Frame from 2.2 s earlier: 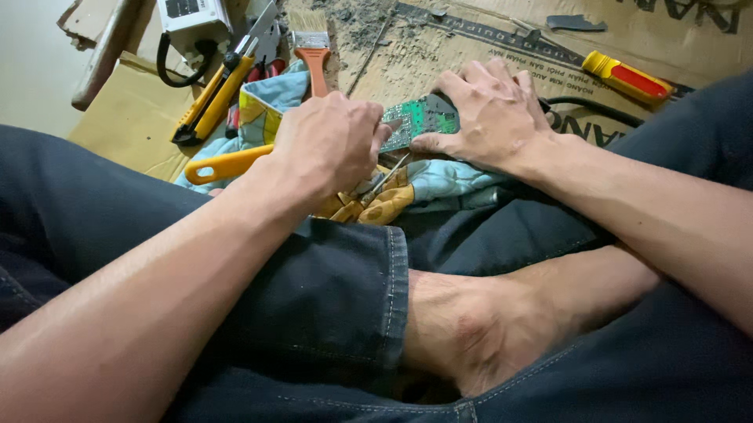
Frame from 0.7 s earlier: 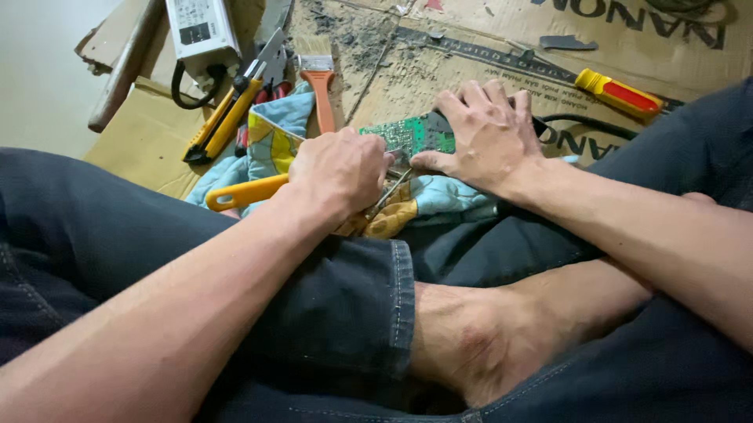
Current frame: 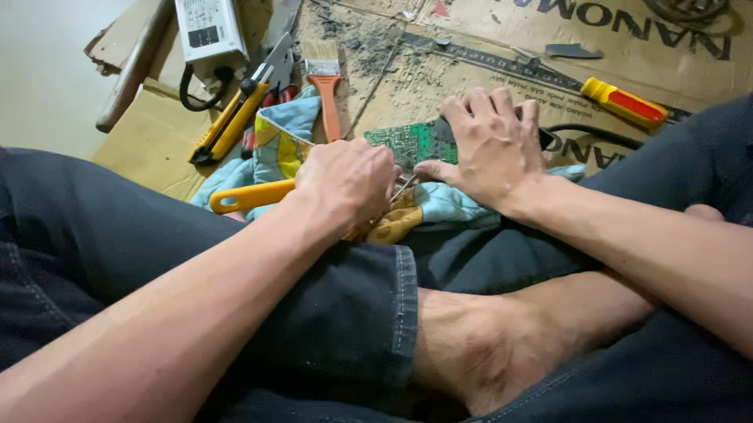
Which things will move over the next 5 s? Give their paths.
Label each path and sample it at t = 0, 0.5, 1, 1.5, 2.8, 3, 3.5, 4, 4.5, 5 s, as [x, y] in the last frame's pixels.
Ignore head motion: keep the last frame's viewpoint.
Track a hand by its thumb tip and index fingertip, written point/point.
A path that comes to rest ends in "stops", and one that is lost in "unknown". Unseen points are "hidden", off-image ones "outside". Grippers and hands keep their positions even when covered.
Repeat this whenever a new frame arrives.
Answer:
yellow-handled knife: [292, 189] [283, 186] [288, 189] [292, 189] [302, 190] [303, 189] [312, 191] [322, 190] [301, 188] [310, 196]
left hand: [384, 174]/[373, 187] [383, 164]/[364, 182] [388, 155]/[367, 171] [390, 170]/[372, 184] [382, 162]/[372, 174] [391, 156]/[377, 175] [405, 160]/[395, 175] [412, 156]/[405, 172] [401, 141]/[383, 173] [407, 173]/[391, 175]
right hand: [422, 168]/[448, 119] [422, 157]/[458, 114] [416, 168]/[457, 126] [413, 178]/[451, 146] [412, 170]/[452, 147] [410, 165]/[452, 144] [410, 169]/[457, 145] [411, 171]/[454, 141] [453, 138]/[450, 107] [443, 169]/[445, 142]

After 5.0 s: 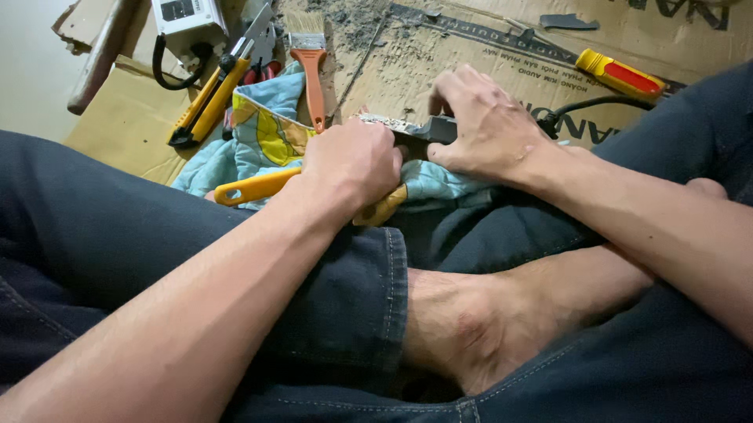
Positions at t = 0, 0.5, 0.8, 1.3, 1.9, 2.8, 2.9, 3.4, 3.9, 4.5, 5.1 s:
green circuit board with gray potting: [435, 128] [431, 129] [457, 89] [467, 75] [450, 91] [457, 101] [456, 102] [457, 104] [456, 104] [464, 106] [462, 108]
yellow-handled knife: [296, 177] [299, 178] [296, 167] [316, 167] [324, 166] [326, 160] stops
yellow and red screwdriver: [586, 60] [586, 60] [586, 60] [586, 60] [586, 60] [586, 60] [586, 60] [586, 60] [586, 60] [467, 83] [371, 101]
blue and yellow quilted cloth: [379, 204] [379, 204] [379, 204] [379, 204] [379, 204] [332, 182] [331, 182] [332, 177] [363, 184] stops
left hand: [397, 152]/[381, 155] [401, 151]/[382, 154] [377, 139]/[374, 141] [435, 193]/[394, 182] [345, 155]/[347, 143] [286, 106]/[269, 109] [289, 104]/[271, 118] [323, 91]/[312, 94] [378, 167]/[361, 159] [404, 125]/[389, 133] [388, 107]/[378, 119]
right hand: [434, 146]/[436, 118] [434, 144]/[423, 123] [447, 100]/[449, 78] [462, 67]/[476, 67] [452, 73]/[435, 90] [437, 99]/[447, 114] [442, 97]/[451, 112] [445, 101]/[450, 115] [462, 83]/[463, 94] [545, 16]/[558, 23] [449, 93]/[483, 85]

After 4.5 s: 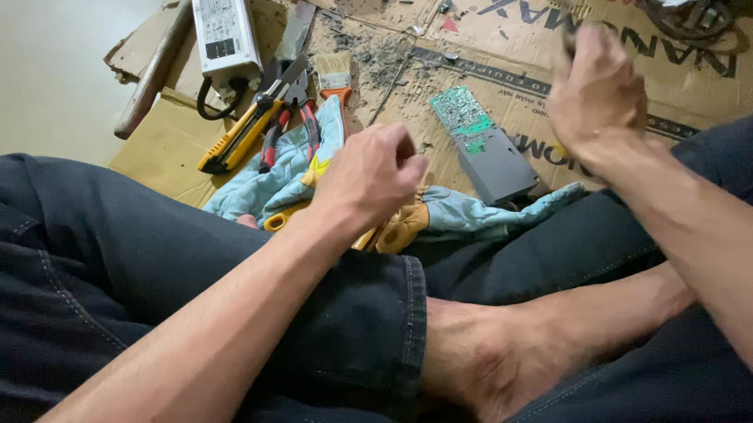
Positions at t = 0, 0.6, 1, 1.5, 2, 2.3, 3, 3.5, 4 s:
green circuit board with gray potting: [481, 145] [479, 147] [476, 136] [466, 142] [456, 148] [453, 147] [462, 139] stops
yellow and red screwdriver: [483, 119] [391, 133] [397, 168] [393, 169] [387, 170] [374, 177] [365, 163] [385, 171] [383, 165]
left hand: [424, 160]/[408, 166] [410, 143]/[399, 152] [407, 178]/[409, 154] [404, 180]/[405, 164] [390, 186]/[388, 173] [385, 175]/[393, 172] [378, 163]/[388, 159] [390, 171]/[402, 164] [384, 179]/[388, 175]
right hand: [558, 63]/[571, 70] [466, 131]/[499, 123] [459, 148]/[470, 125] [453, 148]/[454, 138] [447, 153]/[443, 139] [443, 151]/[446, 138] [449, 155]/[460, 133] [453, 139]/[454, 131] [452, 139]/[455, 135]

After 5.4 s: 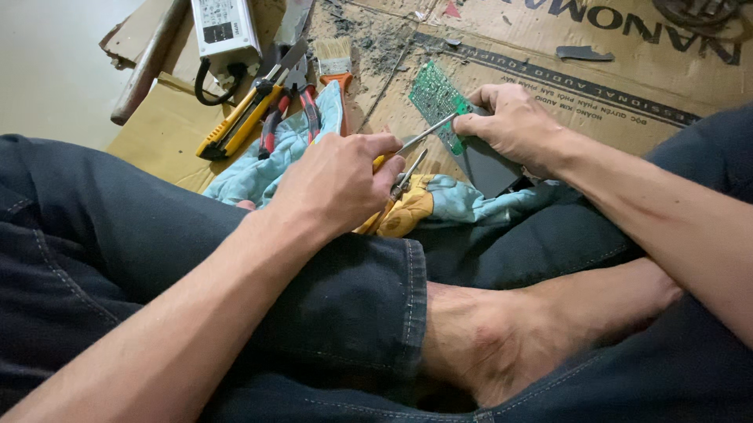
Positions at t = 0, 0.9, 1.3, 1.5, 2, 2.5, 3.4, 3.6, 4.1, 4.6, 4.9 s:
green circuit board with gray potting: [462, 130] [463, 129] [462, 129] [462, 130] [459, 131] [461, 133] [471, 129] [470, 129] [474, 109] [470, 112] [475, 121]
yellow and red screwdriver: [388, 155] [383, 155] [384, 158] [387, 158] [395, 150] [399, 148] [366, 135] [368, 139] [369, 145] [370, 147] [367, 138]
blue and yellow quilted cloth: [391, 208] [391, 208] [391, 208] [391, 208] [391, 208] [391, 208] [391, 208] [391, 208] [391, 208] [391, 208] [374, 217]
left hand: [396, 161]/[404, 158] [394, 155]/[407, 154] [394, 153]/[402, 148] [396, 156]/[407, 150] [402, 157]/[409, 146] [402, 133]/[411, 147] [369, 145]/[367, 137] [373, 152]/[366, 144] [376, 157]/[369, 151] [376, 161]/[370, 147] [400, 146]/[381, 141]
right hand: [450, 134]/[457, 128] [456, 124]/[462, 117] [486, 92]/[466, 111] [475, 99]/[460, 115] [465, 94]/[492, 121] [470, 94]/[483, 122] [442, 166]/[504, 120] [448, 167]/[497, 119] [469, 82]/[451, 129] [471, 108]/[460, 118] [462, 113]/[479, 118]

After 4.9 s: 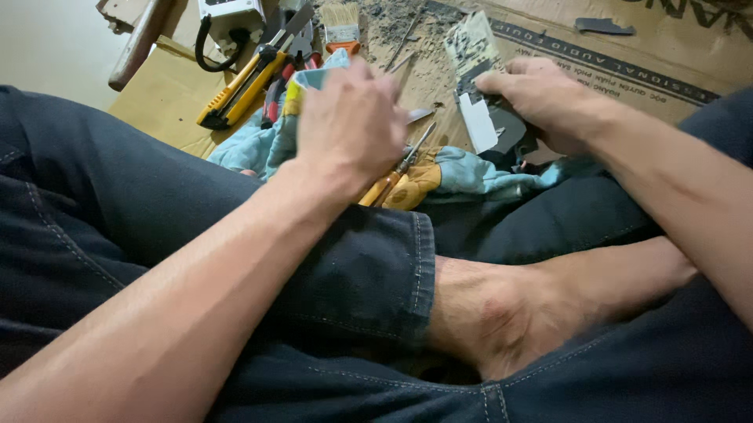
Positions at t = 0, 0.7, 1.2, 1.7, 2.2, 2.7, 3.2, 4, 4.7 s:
green circuit board with gray potting: [488, 92] [481, 90] [487, 99] [492, 85] [487, 105] [479, 111] [484, 108] [481, 100] [475, 110]
small orange-handled screwdriver: [400, 168] [412, 166] [401, 131] [396, 151] [439, 142] hidden hidden [470, 127] hidden
blue and yellow quilted cloth: [382, 182] [409, 186] [399, 174] [377, 153] stops
left hand: [409, 116]/[389, 110] [411, 168]/[404, 159] [394, 141]/[403, 131] [402, 94]/[409, 102] [440, 148]/[436, 159] [437, 161]/[450, 152] [454, 158]/[462, 154] [464, 128]/[469, 120] [450, 164]/[456, 160]
right hand: [474, 83]/[492, 89] [470, 82]/[490, 57] [516, 112]/[482, 77] [539, 96]/[523, 40] [499, 137]/[487, 58] [495, 142]/[485, 61] [496, 141]/[483, 65] [482, 131]/[491, 61] [484, 140]/[497, 77]

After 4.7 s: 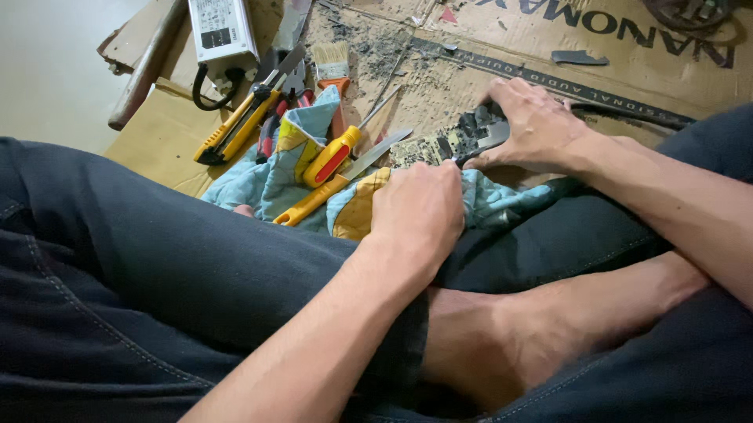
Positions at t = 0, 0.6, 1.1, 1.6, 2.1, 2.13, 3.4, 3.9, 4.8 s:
green circuit board with gray potting: [459, 139] [461, 134] [458, 137] [454, 138] [456, 134] [456, 137] [458, 133] [457, 135] [469, 126]
small orange-handled screwdriver: hidden hidden hidden hidden hidden hidden [447, 149] [435, 158] hidden
left hand: [436, 193]/[443, 188] [442, 148]/[441, 156] [430, 185]/[436, 180] [423, 185]/[434, 174] [432, 169]/[443, 167] [432, 168]/[444, 168] [441, 157]/[456, 153] [425, 170]/[430, 179] [438, 161]/[445, 171]
right hand: [469, 167]/[478, 107] [470, 159]/[484, 111] [468, 165]/[481, 112] [472, 162]/[484, 113] [474, 160]/[488, 112] [476, 160]/[488, 112] [476, 155]/[488, 112] [474, 158]/[486, 111] [465, 159]/[489, 118]

